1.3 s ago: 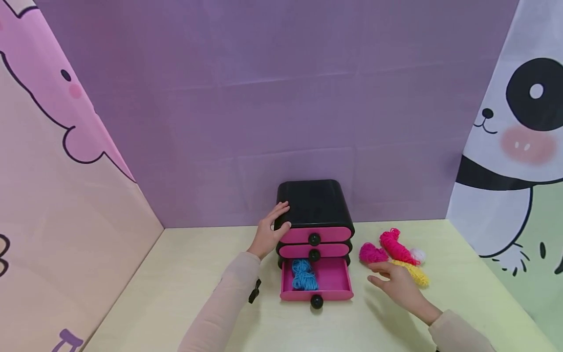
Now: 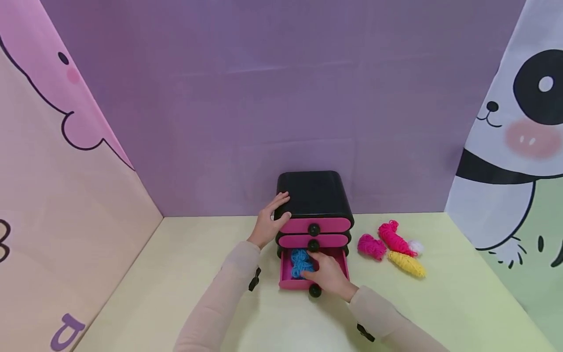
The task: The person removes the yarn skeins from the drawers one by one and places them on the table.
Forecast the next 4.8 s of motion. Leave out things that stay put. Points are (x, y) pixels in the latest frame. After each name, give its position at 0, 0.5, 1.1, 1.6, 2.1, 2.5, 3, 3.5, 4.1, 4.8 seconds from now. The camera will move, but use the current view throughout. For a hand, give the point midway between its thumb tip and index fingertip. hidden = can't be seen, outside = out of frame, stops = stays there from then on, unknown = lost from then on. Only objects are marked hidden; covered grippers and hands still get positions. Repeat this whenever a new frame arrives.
blue yarn skein: (302, 265) (299, 264) (297, 263) (303, 263) (316, 265) (335, 263) (355, 262) (371, 259) (379, 264) (382, 270)
right hand: (296, 258) (290, 260) (291, 262) (298, 263) (310, 265) (330, 262) (348, 261) (363, 258) (371, 262) (375, 270)

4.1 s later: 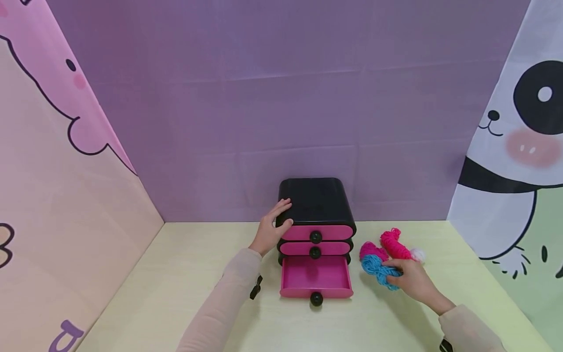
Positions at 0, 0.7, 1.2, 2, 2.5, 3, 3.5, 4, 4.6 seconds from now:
right hand: (373, 269) (377, 277) (375, 277) (368, 263) (345, 280) (320, 298) (312, 298) (306, 301) (305, 296)

